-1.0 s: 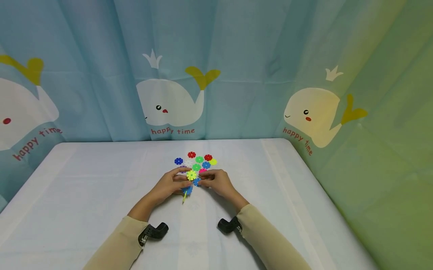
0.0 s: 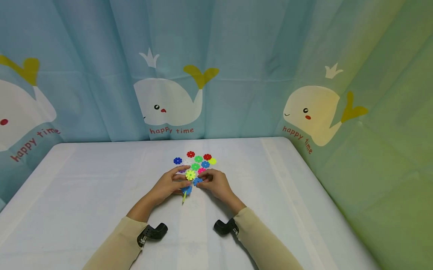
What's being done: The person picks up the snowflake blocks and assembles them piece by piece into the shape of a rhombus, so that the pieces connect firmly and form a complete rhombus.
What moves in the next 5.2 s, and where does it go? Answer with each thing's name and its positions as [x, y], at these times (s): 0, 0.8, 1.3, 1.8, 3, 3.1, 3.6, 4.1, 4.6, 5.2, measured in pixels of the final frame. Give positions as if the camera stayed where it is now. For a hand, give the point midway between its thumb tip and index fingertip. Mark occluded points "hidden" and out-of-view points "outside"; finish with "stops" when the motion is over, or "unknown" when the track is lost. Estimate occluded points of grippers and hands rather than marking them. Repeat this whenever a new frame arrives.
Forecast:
right hand: [206, 182] [206, 178] [209, 174] [210, 173] [211, 173] [210, 174] [210, 176] [209, 173] [208, 173] [207, 176]

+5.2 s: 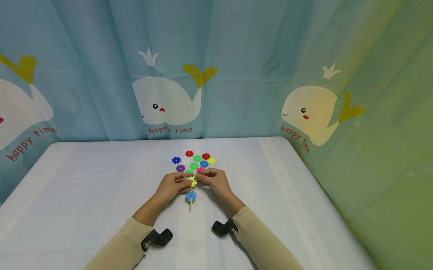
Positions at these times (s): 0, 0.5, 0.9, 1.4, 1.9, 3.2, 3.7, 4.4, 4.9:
yellow snowflake block: [211, 160] [211, 160] [211, 160] [211, 160] [211, 160] [213, 162] [212, 165] [202, 166] [199, 167]
right hand: [205, 175] [205, 174] [205, 174] [218, 161] [221, 157] [222, 162] [221, 163] [211, 164] [208, 166]

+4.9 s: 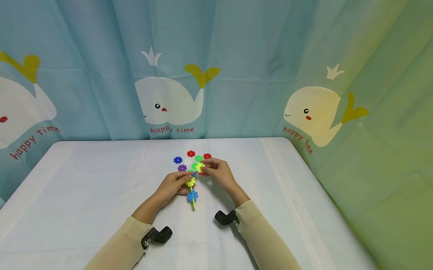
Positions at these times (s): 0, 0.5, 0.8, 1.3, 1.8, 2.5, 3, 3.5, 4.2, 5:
right hand: [209, 166] [208, 166] [207, 166] [206, 169] [204, 171] [213, 164] [222, 153] [216, 154] [218, 156] [220, 158]

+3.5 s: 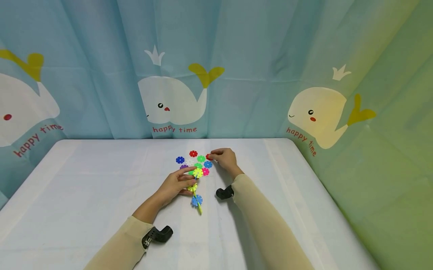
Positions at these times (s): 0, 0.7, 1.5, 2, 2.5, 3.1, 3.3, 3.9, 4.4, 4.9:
red snowflake block: [209, 157] [212, 157] [214, 160] [212, 164] [209, 165] [205, 166] [204, 166] [203, 168] [202, 169] [200, 169]
right hand: [218, 155] [220, 156] [223, 158] [221, 163] [217, 164] [214, 165] [213, 166] [212, 169] [211, 169] [216, 165]

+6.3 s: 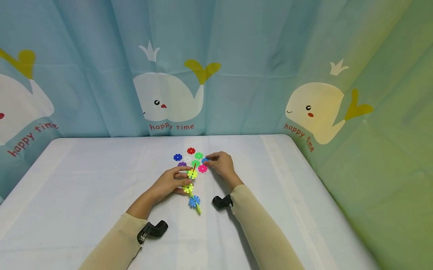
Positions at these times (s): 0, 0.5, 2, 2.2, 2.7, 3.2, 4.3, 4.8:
chain of interlocked snowflake blocks: [191, 194] [190, 194] [188, 197] [188, 197] [188, 198] [190, 199] [185, 202] [184, 201]
yellow snowflake block: [193, 174] [193, 174] [191, 177] [191, 177] [190, 177] [190, 179] [188, 183] [188, 184]
red snowflake block: [194, 167] [194, 167] [190, 168] [190, 168] [190, 169] [189, 171] [190, 174] [189, 175]
light blue snowflake block: [206, 160] [208, 160] [196, 162] [194, 162] [193, 162] [191, 163] [191, 168] [191, 169]
right hand: [213, 160] [216, 160] [205, 159] [203, 159] [202, 159] [200, 160] [200, 166] [200, 167]

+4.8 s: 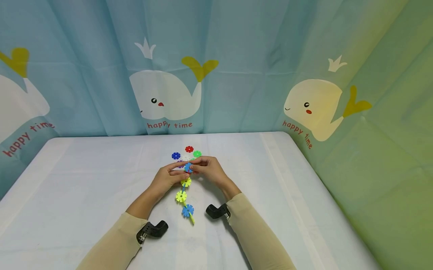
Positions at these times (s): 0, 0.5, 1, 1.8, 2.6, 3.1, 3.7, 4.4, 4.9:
light blue snowflake block: [184, 188] [184, 188] [179, 185] [177, 183] [178, 185] [179, 185] stops
yellow snowflake block: [186, 182] [186, 182] [181, 178] [178, 176] [180, 178] [180, 179] [181, 180] stops
red snowflake block: [187, 173] [188, 173] [183, 170] [180, 168] [181, 170] [181, 170] hidden hidden hidden
light blue snowflake block: [189, 168] [189, 167] [184, 164] [181, 163] [182, 164] [182, 165] [184, 167] stops
left hand: [196, 169] [197, 168] [192, 165] [189, 163] [189, 165] [190, 165] [192, 167] [193, 169] [193, 170]
right hand: [198, 166] [200, 165] [211, 159] [209, 167] [209, 167] [206, 169] [203, 169] [201, 171] [200, 172]

